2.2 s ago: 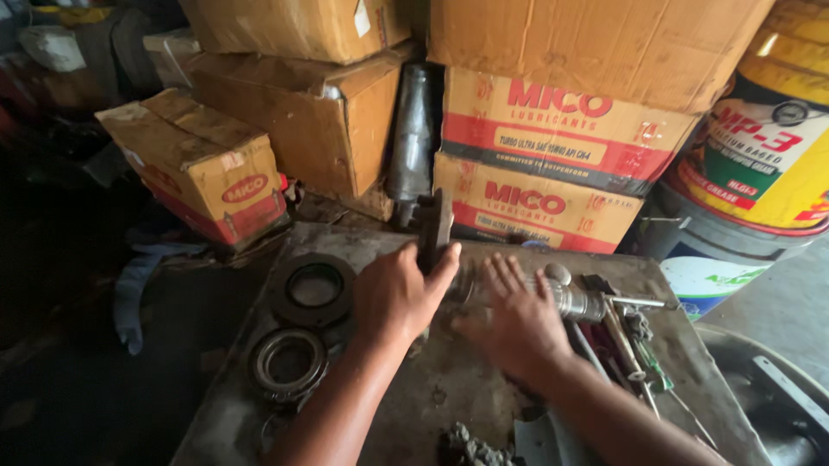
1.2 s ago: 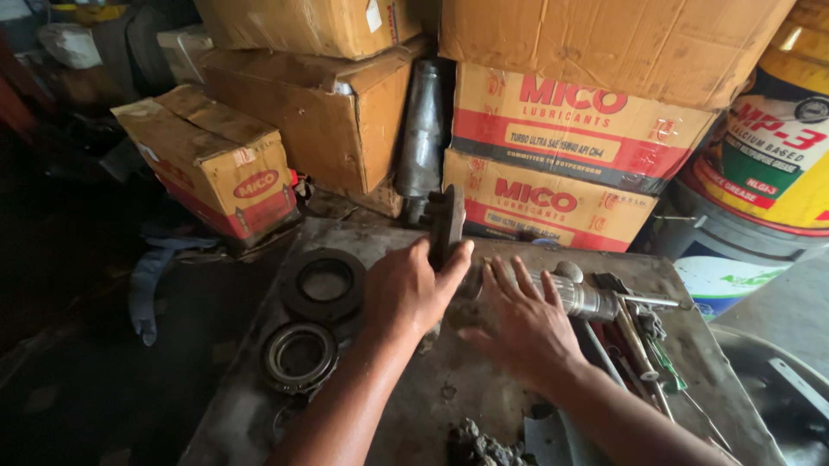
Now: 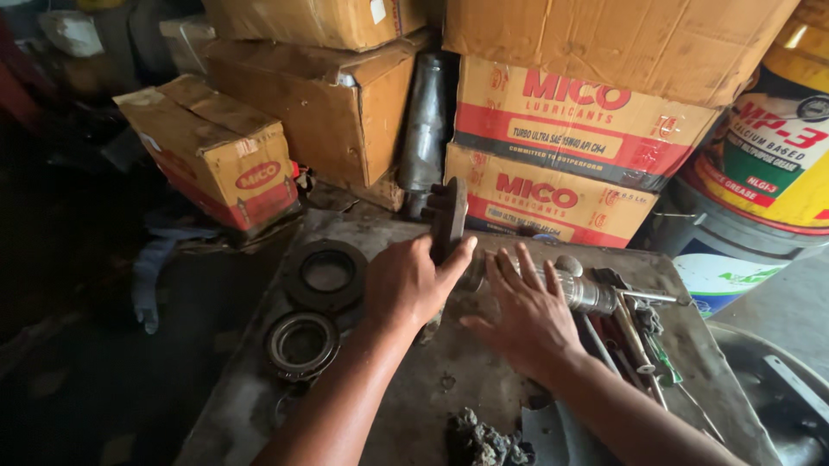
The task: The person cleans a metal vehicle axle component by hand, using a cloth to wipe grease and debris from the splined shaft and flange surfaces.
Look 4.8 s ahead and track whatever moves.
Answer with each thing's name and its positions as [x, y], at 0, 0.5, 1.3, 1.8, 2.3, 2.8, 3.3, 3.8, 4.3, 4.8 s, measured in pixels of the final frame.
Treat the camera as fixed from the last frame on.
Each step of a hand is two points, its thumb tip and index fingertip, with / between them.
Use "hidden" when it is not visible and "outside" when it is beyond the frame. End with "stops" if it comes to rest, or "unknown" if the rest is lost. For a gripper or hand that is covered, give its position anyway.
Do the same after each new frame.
right hand: [466, 324]/[490, 252] [472, 317]/[501, 248] [471, 313]/[497, 244] [458, 326]/[487, 249] [472, 316]/[496, 248] [477, 319]/[499, 246] [464, 325]/[487, 248] [507, 266]/[501, 245] [466, 311]/[478, 247] [476, 299]/[496, 238]

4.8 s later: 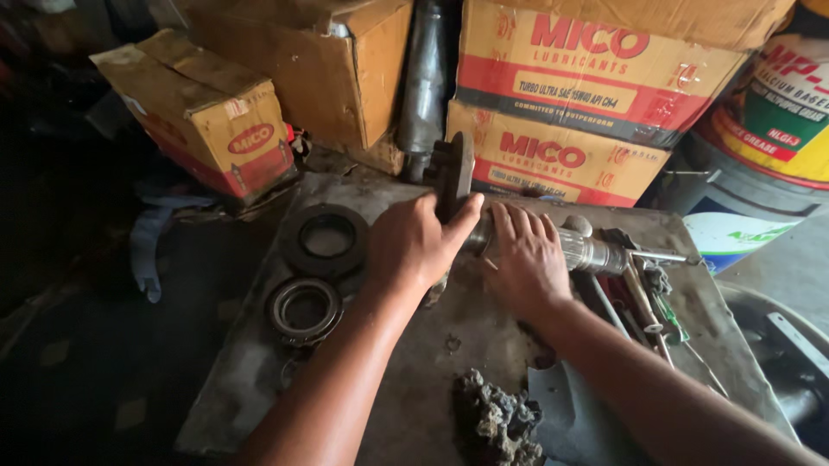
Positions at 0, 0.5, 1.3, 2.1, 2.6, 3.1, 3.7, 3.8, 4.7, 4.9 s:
right hand: [478, 264]/[499, 200] [487, 258]/[496, 203] [471, 273]/[476, 216] [469, 268]/[492, 203] [471, 276]/[498, 202] [468, 277]/[497, 205] [480, 294]/[495, 209] [483, 279]/[512, 209] [462, 289]/[495, 216] [478, 276]/[508, 206]

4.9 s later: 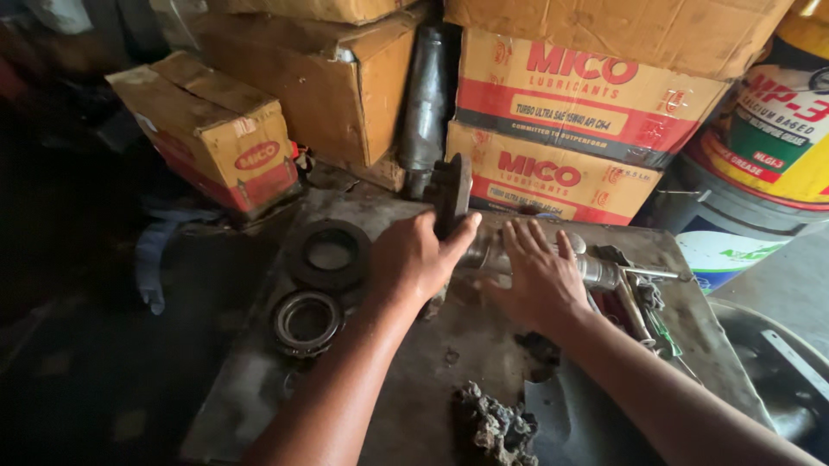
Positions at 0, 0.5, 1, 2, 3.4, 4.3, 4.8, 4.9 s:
right hand: [480, 285]/[509, 218] [483, 286]/[509, 220] [470, 299]/[495, 222] [471, 305]/[496, 229] [485, 288]/[514, 217] [470, 300]/[499, 226] [474, 300]/[499, 222] [481, 282]/[509, 217]

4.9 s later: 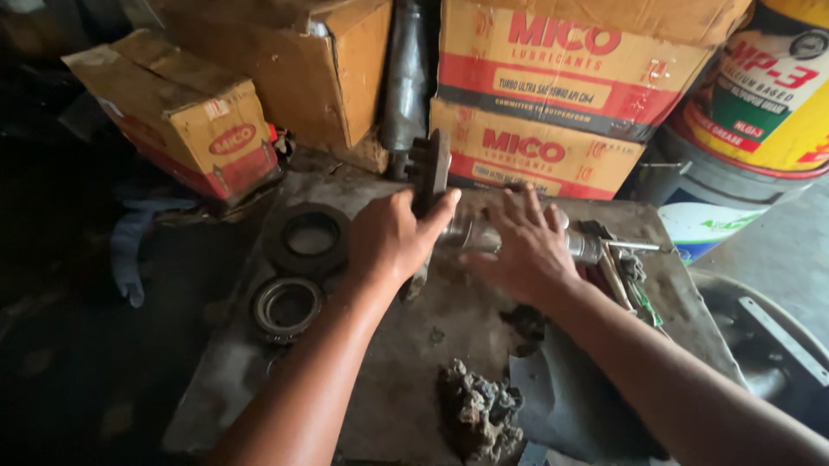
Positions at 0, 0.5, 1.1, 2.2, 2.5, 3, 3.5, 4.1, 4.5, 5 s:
left hand: [456, 197]/[432, 208] [457, 197]/[430, 212] [458, 201]/[431, 210] [464, 199]/[433, 205] [460, 196]/[431, 207] [462, 195]/[432, 208] [465, 197]/[428, 209] [463, 203]/[426, 216] [456, 220]/[414, 217] [441, 276]/[397, 272]
right hand: [464, 263]/[491, 196] [451, 283]/[478, 203] [456, 276]/[480, 209] [453, 281]/[484, 208] [451, 279]/[480, 205] [457, 280]/[490, 204] [471, 263]/[504, 196] [471, 269]/[494, 202] [481, 254]/[495, 199] [482, 255]/[496, 201]

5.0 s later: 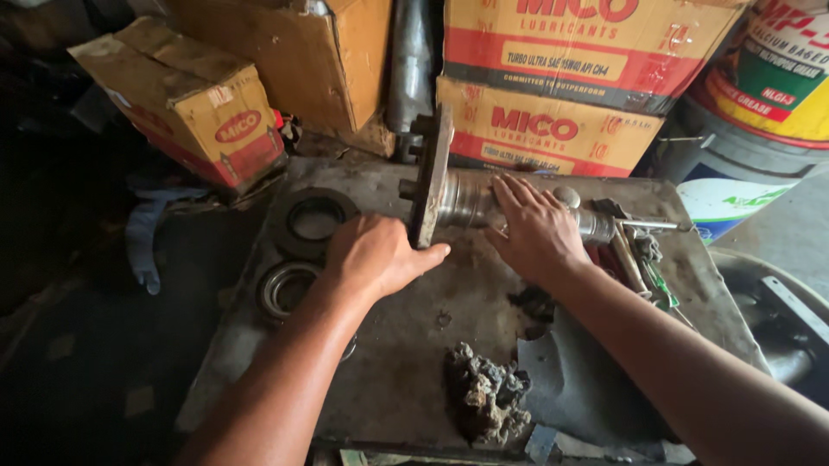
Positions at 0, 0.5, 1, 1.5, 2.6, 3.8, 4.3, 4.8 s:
flanged splined axle shaft: [474, 205] [475, 220] [473, 217] [465, 219] [480, 223] [471, 219] stops
small gray abrasive cloth piece: hidden hidden hidden hidden [532, 243] hidden [489, 232] [493, 189]
left hand: [443, 252]/[399, 250] [462, 189]/[414, 214] [451, 172]/[412, 169] [450, 164]/[409, 152] [451, 164]/[413, 159] [454, 169]/[415, 169] [454, 168]/[410, 153] [453, 165]/[416, 167]
right hand: [486, 232]/[500, 176] [479, 256]/[490, 189] [469, 251]/[489, 188] [454, 271]/[478, 192] [515, 269]/[552, 204] [480, 247]/[511, 191] [471, 255]/[501, 184] [502, 212]/[495, 194]

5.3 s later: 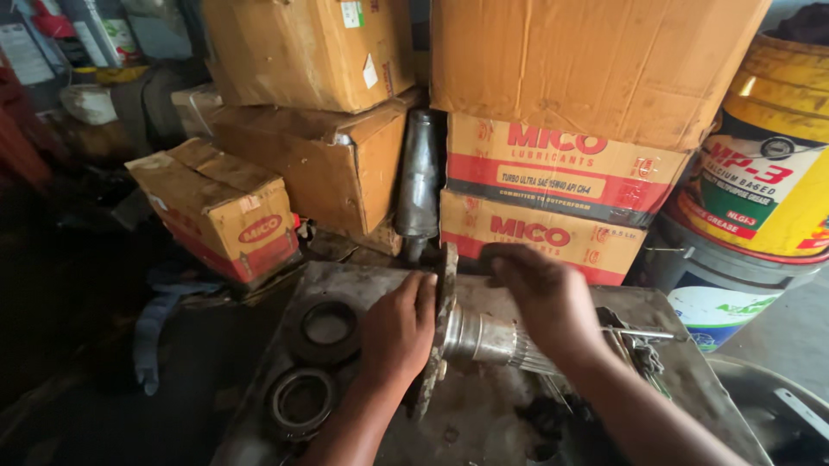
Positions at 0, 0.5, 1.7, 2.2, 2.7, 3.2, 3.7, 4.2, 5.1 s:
flanged splined axle shaft: [487, 339] [474, 336] [476, 332] [474, 331] [475, 334] [474, 333] stops
small gray abrasive cloth piece: [497, 256] [443, 274] hidden [486, 336] [466, 300] hidden hidden hidden hidden
right hand: [499, 265]/[486, 252] [459, 311]/[450, 253] [490, 322]/[481, 304] [479, 351]/[479, 298] [472, 301]/[475, 291] [458, 317]/[460, 294] [447, 354]/[459, 284] [450, 360]/[458, 294] [450, 348]/[464, 293]

